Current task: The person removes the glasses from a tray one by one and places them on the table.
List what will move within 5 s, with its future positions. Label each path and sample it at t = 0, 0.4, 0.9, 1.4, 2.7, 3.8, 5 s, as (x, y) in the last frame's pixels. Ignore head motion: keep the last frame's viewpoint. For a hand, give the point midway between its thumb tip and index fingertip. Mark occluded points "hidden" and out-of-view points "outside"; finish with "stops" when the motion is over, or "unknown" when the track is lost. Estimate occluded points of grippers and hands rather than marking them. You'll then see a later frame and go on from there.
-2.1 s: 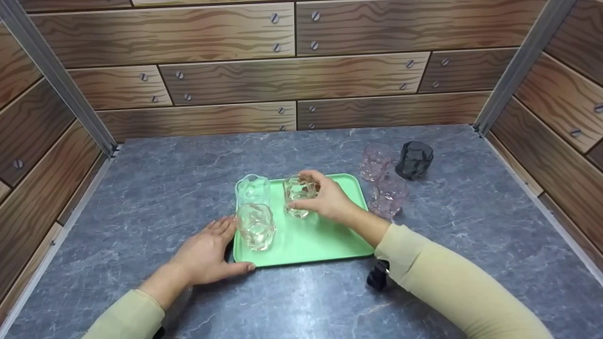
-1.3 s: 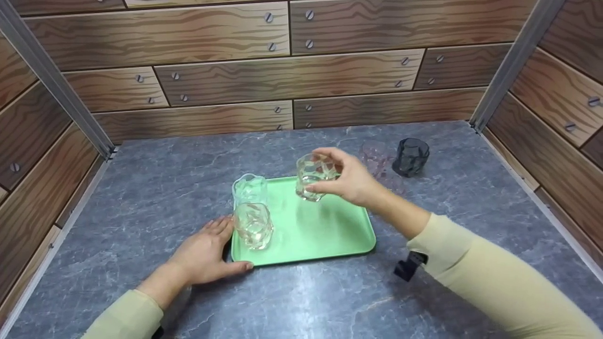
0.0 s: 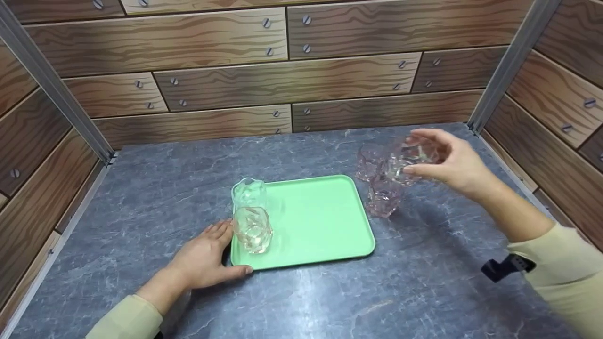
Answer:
pink faceted glass: (411, 161) (428, 162) (437, 170) (436, 180) (431, 190) (429, 193) (426, 194)
right hand: (412, 157) (430, 157) (438, 165) (437, 175) (432, 183) (432, 185) (395, 161)

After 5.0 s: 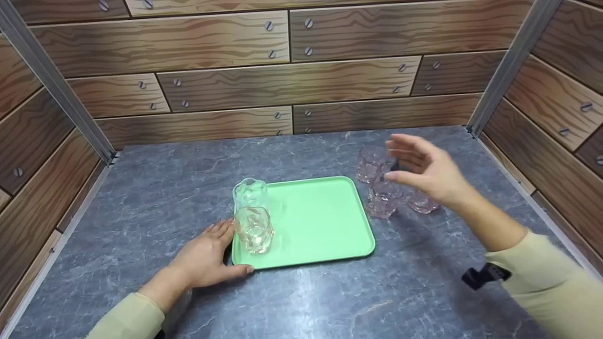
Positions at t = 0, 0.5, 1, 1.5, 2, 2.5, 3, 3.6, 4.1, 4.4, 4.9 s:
pink faceted glass: (253, 230) (253, 230) (253, 230) (253, 230) (253, 229) (254, 229) (255, 231) (258, 235) (275, 226) (293, 221) (331, 210)
right hand: (395, 162) (332, 176) (290, 196) (273, 211) (263, 223) (260, 227) (260, 230) (264, 233) (282, 224) (299, 218) (338, 209)

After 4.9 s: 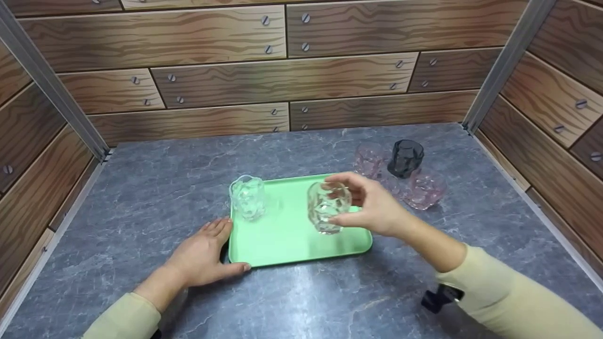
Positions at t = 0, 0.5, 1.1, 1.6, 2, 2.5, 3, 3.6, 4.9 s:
pink faceted glass: (329, 207) (360, 201) (388, 207) (403, 218) (404, 225) (401, 229) stops
right hand: (335, 206) (367, 199) (394, 204) (408, 214) (409, 221) (404, 225) (401, 228) (403, 228) (347, 178)

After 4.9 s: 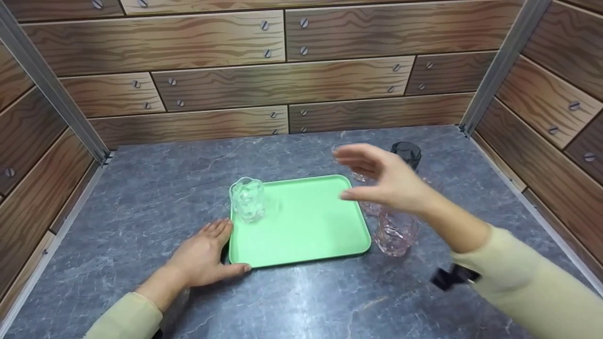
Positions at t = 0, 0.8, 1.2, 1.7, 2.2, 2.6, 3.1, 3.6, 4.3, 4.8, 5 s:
clear faceted glass: (248, 199) (248, 199) (248, 199) (248, 198) (251, 200) (256, 182) (291, 162) (352, 163) (418, 180) (445, 195) (449, 203)
right hand: (346, 179) (261, 176) (255, 189) (254, 194) (255, 194) (261, 179) (296, 160) (357, 162) (422, 178) (449, 193) (454, 200)

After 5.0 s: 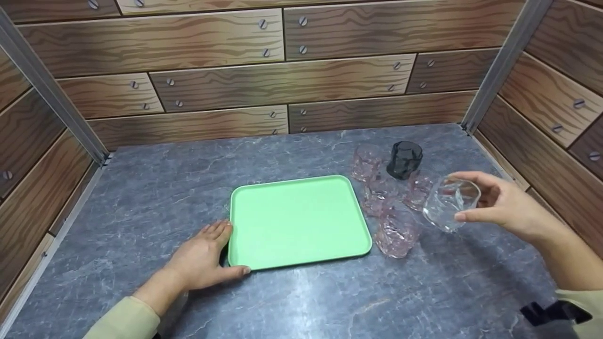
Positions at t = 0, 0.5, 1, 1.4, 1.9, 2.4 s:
clear faceted glass: (450, 204) (452, 218) (450, 222) (448, 224) stops
right hand: (455, 201) (457, 215) (455, 219) (452, 220) stops

